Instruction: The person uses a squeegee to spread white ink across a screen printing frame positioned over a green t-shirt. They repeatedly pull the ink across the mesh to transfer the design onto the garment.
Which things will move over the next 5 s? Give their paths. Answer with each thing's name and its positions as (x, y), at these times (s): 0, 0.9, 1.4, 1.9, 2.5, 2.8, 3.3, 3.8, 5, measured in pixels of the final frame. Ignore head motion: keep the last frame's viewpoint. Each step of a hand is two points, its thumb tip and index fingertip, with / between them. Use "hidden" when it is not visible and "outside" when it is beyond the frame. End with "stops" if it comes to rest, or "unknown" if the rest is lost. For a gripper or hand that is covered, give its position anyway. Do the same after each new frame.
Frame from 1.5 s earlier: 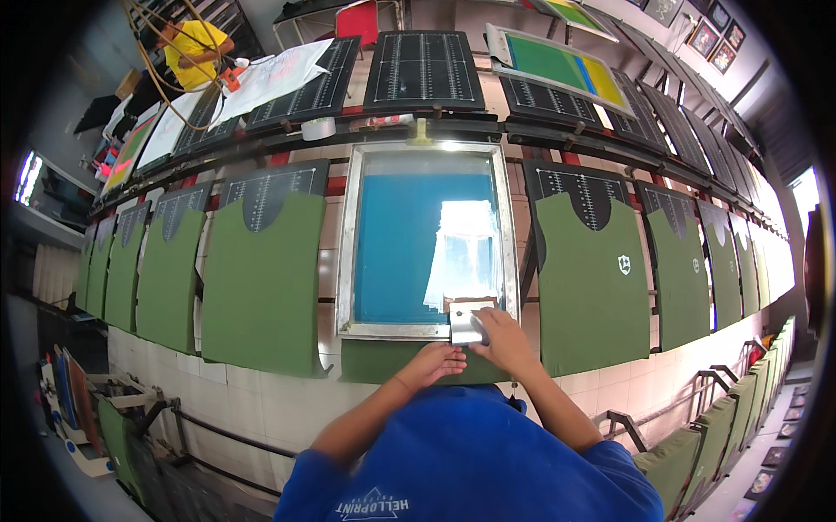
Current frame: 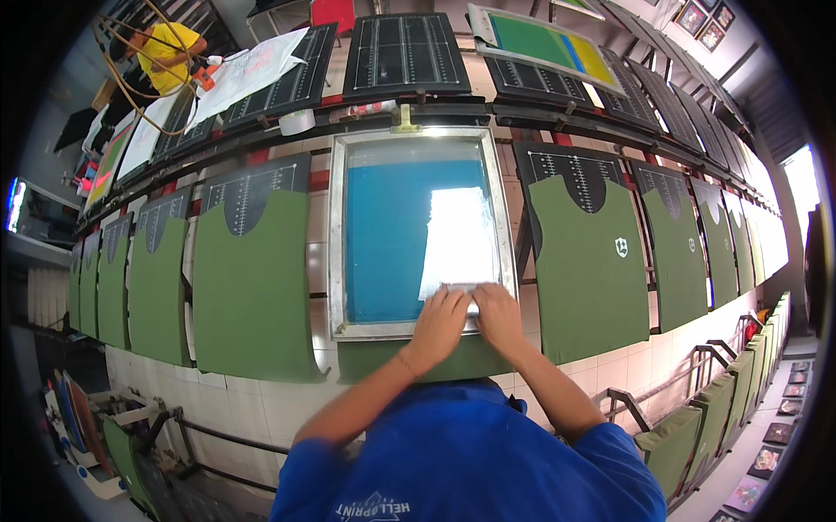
aluminum screen printing frame with blue mesh: (421, 230) (421, 230) (421, 230) (421, 230) (421, 230) (420, 222) (418, 224) (414, 234) (250, 239)
metal-handled squeegee: (469, 300) (466, 253) (468, 310) (463, 226) (467, 311) (250, 319) stops
left hand: (460, 312)/(464, 297) (459, 264)/(467, 247) (459, 322)/(469, 301) (453, 237)/(463, 222) (468, 334)/(472, 314) (401, 308)/(390, 288) (337, 297)/(338, 295) (322, 309)/(327, 303) (193, 295)/(205, 299)
right hand: (482, 307)/(476, 294) (479, 261)/(473, 249) (481, 314)/(473, 301) (476, 233)/(469, 225) (481, 328)/(475, 306) (510, 306)/(514, 290) (519, 286)/(509, 287) (524, 307)/(512, 304) (339, 292)/(334, 291)

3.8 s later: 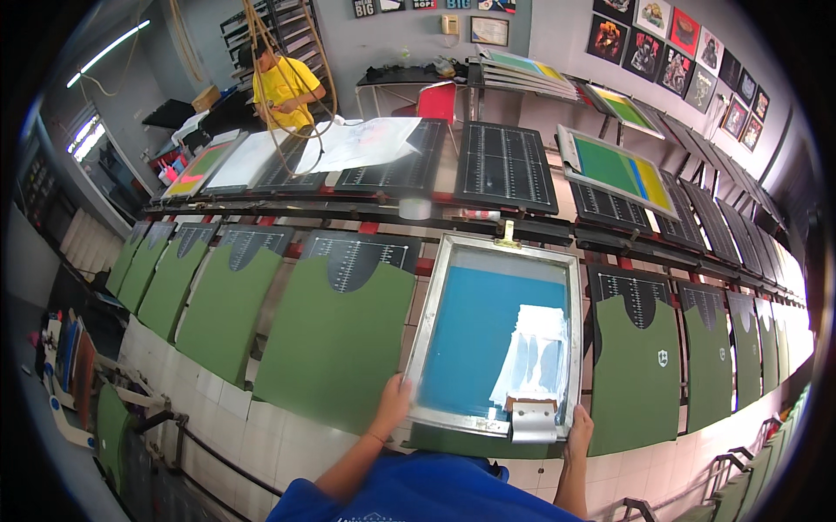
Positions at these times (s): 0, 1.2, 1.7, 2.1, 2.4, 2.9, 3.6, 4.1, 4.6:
aluminum screen printing frame with blue mesh: (499, 333) (350, 300) (355, 304) (355, 305) (358, 304) (354, 305) (350, 301) stops
metal-handled squeegee: (532, 419) (532, 419) (532, 419) (532, 419) (532, 419) (532, 419) (352, 371) (382, 295) (361, 374)
left hand: (405, 379)/(407, 376) (269, 329)/(278, 337) (271, 335)/(281, 342) (274, 338)/(283, 344) (274, 334)/(281, 341) (286, 373)/(293, 376) (351, 392)/(358, 397) (356, 390)/(362, 400) (349, 399)/(346, 403)
right hand: (578, 405)/(567, 403) (425, 368)/(419, 367) (431, 378)/(426, 382) (430, 378)/(425, 386) (428, 373)/(427, 379) (422, 377)/(416, 385) (364, 390)/(362, 375) (392, 306)/(390, 299) (368, 388)/(363, 373)

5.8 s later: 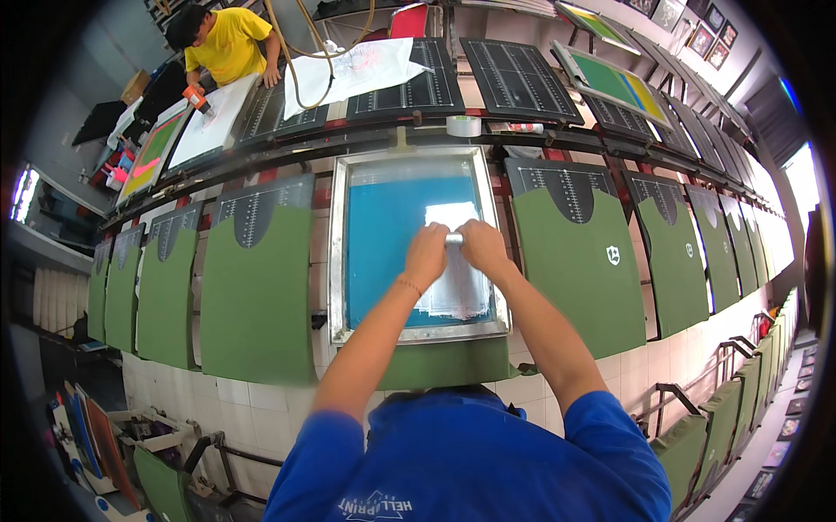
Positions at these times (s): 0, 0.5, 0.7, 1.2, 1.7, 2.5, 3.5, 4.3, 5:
aluminum screen printing frame with blue mesh: (417, 241) (417, 241) (417, 241) (417, 241) (416, 237) (418, 237) (272, 254) (274, 256) (279, 255)
metal-handled squeegee: (453, 238) (458, 311) (454, 241) (457, 326) (256, 332) stops
left hand: (439, 248)/(446, 240) (445, 321)/(453, 305) (440, 255)/(450, 242) (457, 341)/(463, 323) (382, 309)/(367, 293) (340, 302)/(341, 309) (205, 307)/(214, 312) (209, 311)/(219, 311) (210, 310)/(222, 315)
right hand: (468, 245)/(460, 242) (471, 312)/(464, 302) (468, 247)/(462, 245) (481, 335)/(472, 317) (517, 299)/(512, 296) (519, 299)/(510, 302) (349, 303)/(350, 297) (346, 310)/(354, 308) (349, 310)/(356, 309)

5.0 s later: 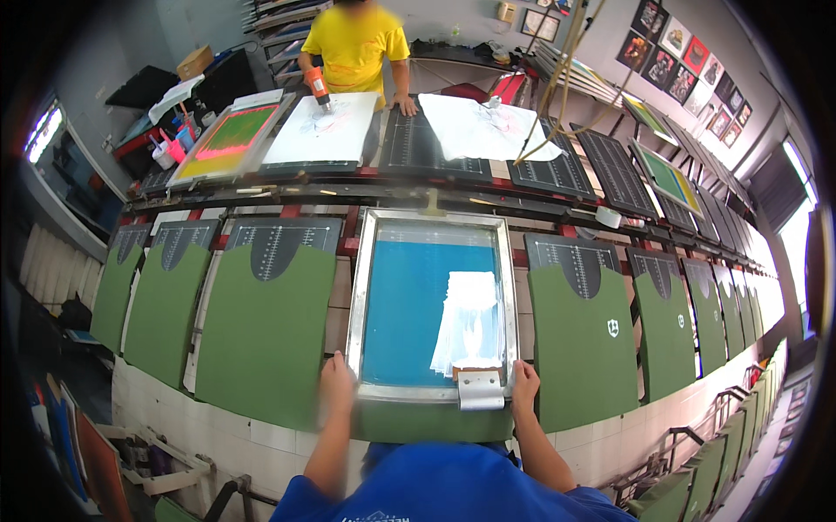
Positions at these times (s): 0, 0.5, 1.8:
metal-handled squeegee: (479, 388) (479, 388) (474, 291)
left hand: (335, 354)/(345, 362) (334, 387)/(338, 386) (453, 395)/(460, 406)
right hand: (517, 364)/(515, 362) (521, 366)/(511, 366) (482, 297)/(482, 290)

